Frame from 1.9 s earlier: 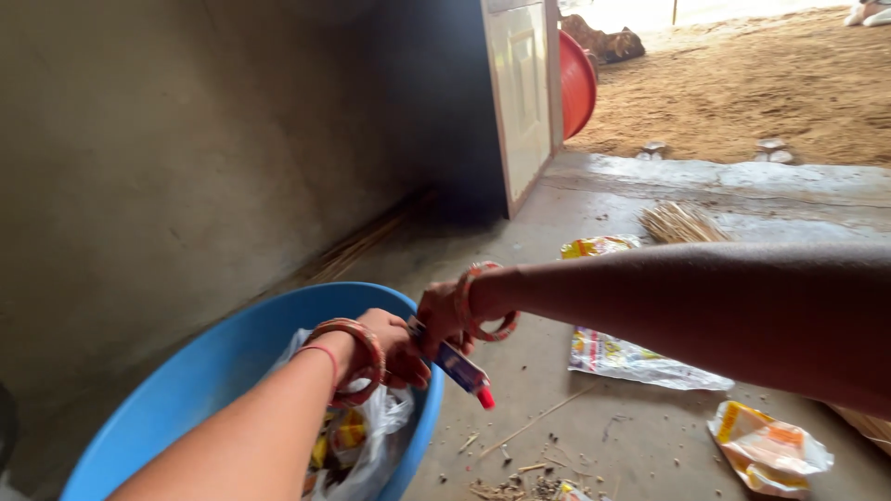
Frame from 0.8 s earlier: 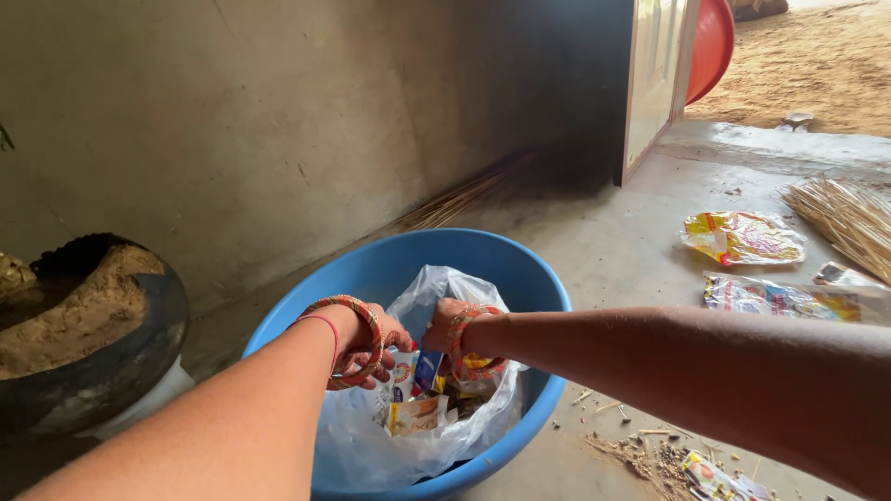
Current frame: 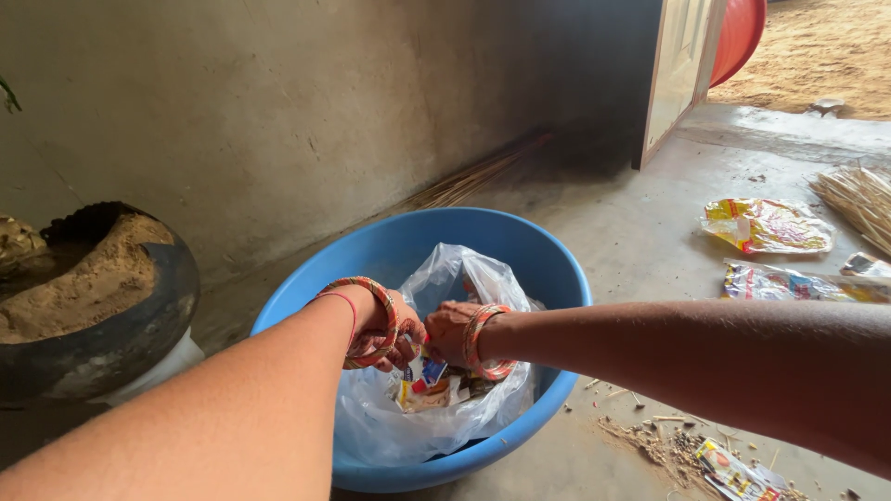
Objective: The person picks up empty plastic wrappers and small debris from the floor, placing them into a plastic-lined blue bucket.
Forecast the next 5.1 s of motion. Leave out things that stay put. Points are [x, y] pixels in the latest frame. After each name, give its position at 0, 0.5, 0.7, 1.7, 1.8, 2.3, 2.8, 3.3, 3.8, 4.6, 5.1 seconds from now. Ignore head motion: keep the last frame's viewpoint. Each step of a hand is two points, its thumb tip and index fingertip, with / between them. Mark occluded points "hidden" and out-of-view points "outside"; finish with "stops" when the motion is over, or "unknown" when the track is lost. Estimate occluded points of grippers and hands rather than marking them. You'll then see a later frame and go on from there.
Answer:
left hand: [425, 340]/[418, 355] [421, 342]/[416, 361] [421, 343]/[414, 365] [423, 355]/[415, 374] [424, 354]/[415, 374] [429, 362]/[417, 378] [435, 371]/[422, 386] [437, 376]/[423, 391] [459, 385]/[442, 399] [447, 346]/[455, 362] [451, 346]/[453, 367]
right hand: [445, 356]/[442, 356] [450, 381]/[437, 386] [436, 368]/[432, 359] [445, 404]/[415, 385] [444, 395]/[417, 375] [463, 385]/[447, 377] [436, 387]/[437, 369] [466, 408]/[466, 391] [464, 383]/[468, 364] [455, 356]/[453, 351] [485, 376]/[481, 366]

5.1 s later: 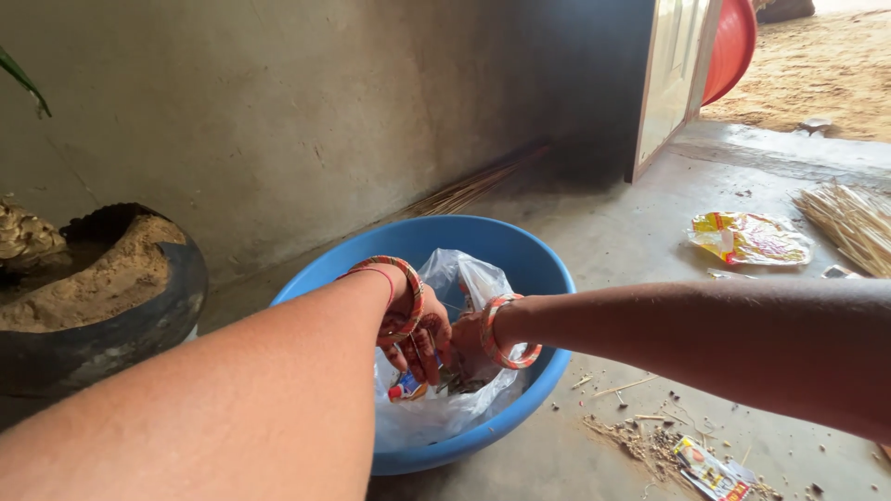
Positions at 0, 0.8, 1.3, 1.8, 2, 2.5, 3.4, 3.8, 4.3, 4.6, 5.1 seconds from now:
small printed sachet: [713, 470] [713, 470] [713, 470] [713, 470] [713, 470] [713, 470] [703, 487] [695, 486] [666, 410] [634, 363] [506, 312]
left hand: [441, 346]/[443, 366] [417, 366]/[413, 380] [435, 359]/[432, 376] [501, 312]/[505, 333] [548, 314]/[549, 336] [639, 366]/[628, 378] [666, 412]/[650, 421] [648, 412]/[637, 422] [624, 387]/[614, 393] [606, 342]/[599, 352] [483, 293]/[487, 302]
right hand: [473, 377]/[470, 368] [451, 398]/[453, 379] [451, 380]/[448, 369] [505, 327]/[497, 334] [553, 334]/[548, 341] [638, 374]/[636, 379] [680, 478]/[653, 424] [675, 488]/[674, 448] [650, 403]/[644, 393] [613, 358]/[606, 352] [498, 303]/[492, 305]

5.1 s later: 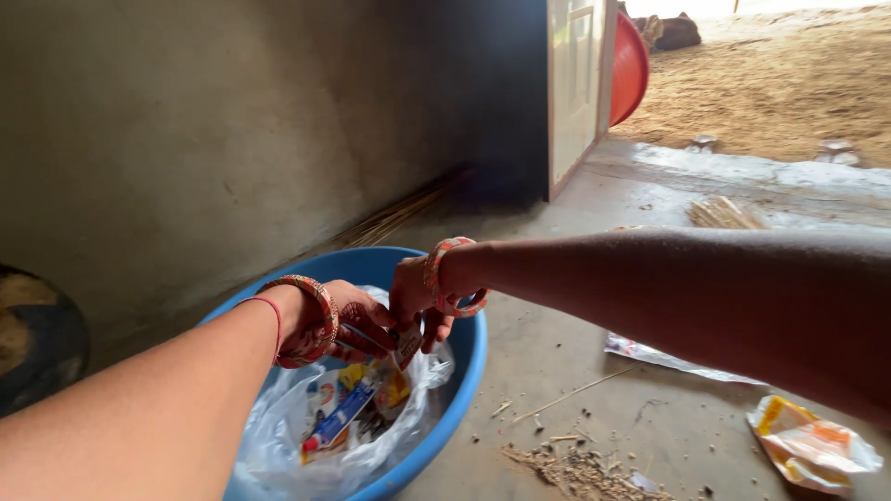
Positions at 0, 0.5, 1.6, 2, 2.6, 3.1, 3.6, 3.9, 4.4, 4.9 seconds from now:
small printed sachet: [406, 342] [327, 366] hidden hidden [353, 408] [349, 409] stops
left hand: [388, 322]/[394, 331] [323, 365]/[321, 381] [312, 413]/[309, 416] [320, 442]/[311, 438] [349, 430]/[329, 425] [400, 426]/[382, 432] [347, 406]/[317, 409] [324, 426]/[298, 409] [329, 424]/[308, 402] [321, 442]/[322, 410]
right hand: [405, 332]/[401, 334] [338, 350]/[331, 331] [345, 404]/[355, 400] [356, 444]/[345, 427] [355, 401]/[343, 383] [408, 413]/[402, 395] [354, 404]/[329, 378] [351, 427]/[304, 384] [360, 427]/[317, 390] [385, 420]/[350, 388]

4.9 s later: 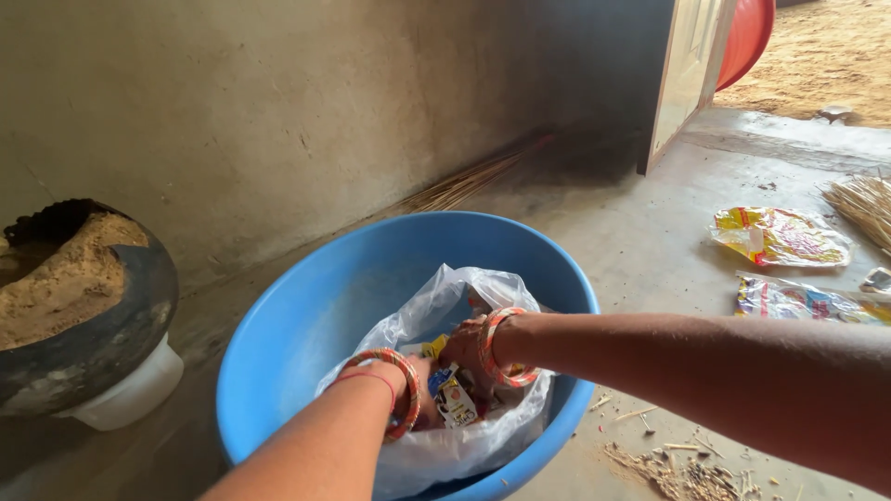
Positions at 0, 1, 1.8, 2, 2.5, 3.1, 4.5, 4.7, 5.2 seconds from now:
orange and white Lux soap wrapper: hidden outside outside outside outside outside [626, 287] [550, 265] [448, 325]
left hand: [428, 434]/[421, 395] [462, 385]/[444, 378] [697, 382]/[672, 377] [782, 427]/[738, 416] outside outside [603, 290]/[600, 282] [517, 274]/[518, 264] [412, 326]/[396, 341]
right hand: [488, 415]/[445, 372] [479, 380]/[461, 355] [713, 369]/[711, 364] [794, 406]/[783, 394] outside outside [673, 288]/[693, 288] [580, 267]/[593, 271] [469, 325]/[458, 302]

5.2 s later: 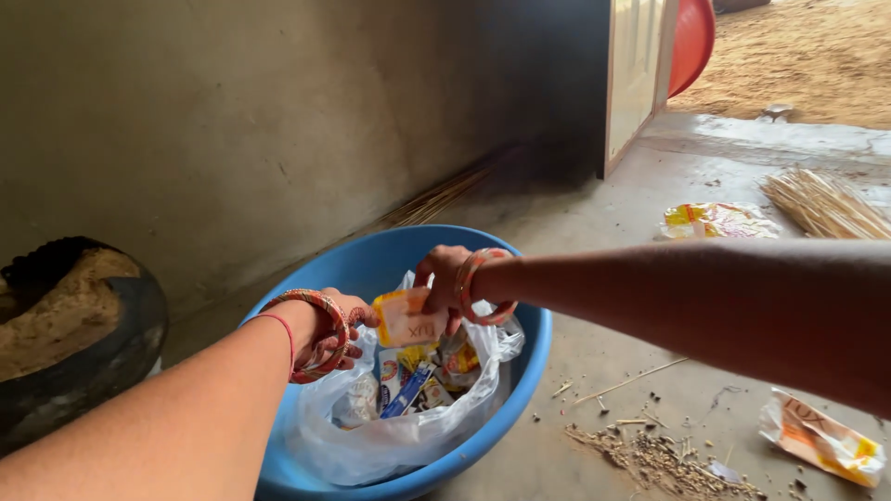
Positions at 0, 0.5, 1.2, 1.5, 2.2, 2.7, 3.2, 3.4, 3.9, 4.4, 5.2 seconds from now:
orange and white Lux soap wrapper: [409, 317] [395, 355] [407, 380] [395, 390] [390, 400] [387, 401] [385, 401] [374, 415] [390, 395] stops
left hand: [376, 318]/[364, 333] [383, 336]/[376, 344] [363, 364]/[361, 367] [360, 369]/[358, 369] [382, 366]/[381, 364] [387, 388]/[376, 372] [402, 402]/[382, 390] [398, 400]/[381, 389] [389, 387]/[379, 380] [381, 385]/[377, 383] [411, 312]/[422, 314]
right hand: [425, 315]/[417, 297] [405, 368]/[403, 329] [427, 390]/[412, 364] [409, 407]/[373, 381] [399, 416]/[358, 394] [396, 431]/[383, 416] [428, 423]/[417, 412] [436, 428]/[426, 413] [432, 428]/[426, 393] [435, 429]/[435, 407] [439, 327]/[425, 318]

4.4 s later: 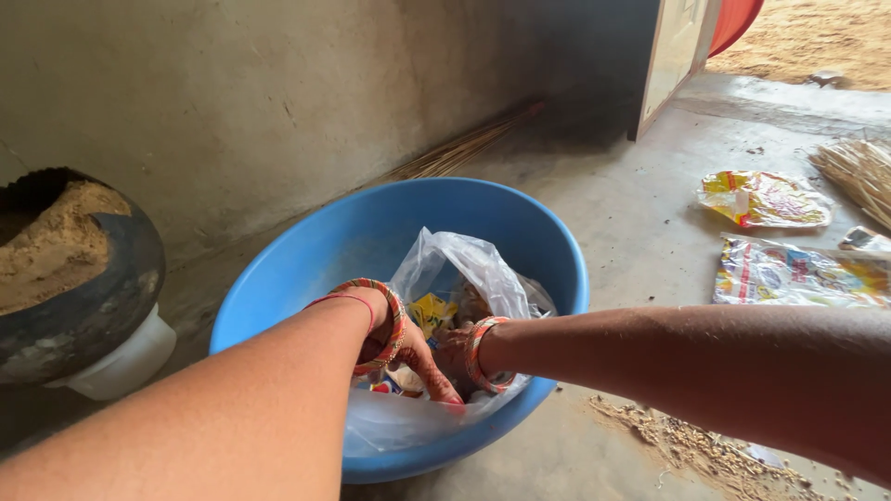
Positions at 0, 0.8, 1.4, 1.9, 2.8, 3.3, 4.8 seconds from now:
orange and white soap wrapper: [855, 439] [855, 439] [855, 439] [855, 439] [842, 449] [806, 442] [634, 397]
left hand: [398, 358]/[393, 355] [434, 281]/[445, 283] [600, 293]/[591, 301] [735, 359]/[715, 355] [844, 416]/[820, 412] [803, 399]/[782, 400] [605, 311]/[596, 312]
right hand: [452, 405]/[450, 381] [463, 299]/[448, 288] [603, 289]/[612, 291] [763, 371]/[772, 367] [863, 444]/[833, 392] [831, 453]/[786, 398] [648, 399]/[631, 384]

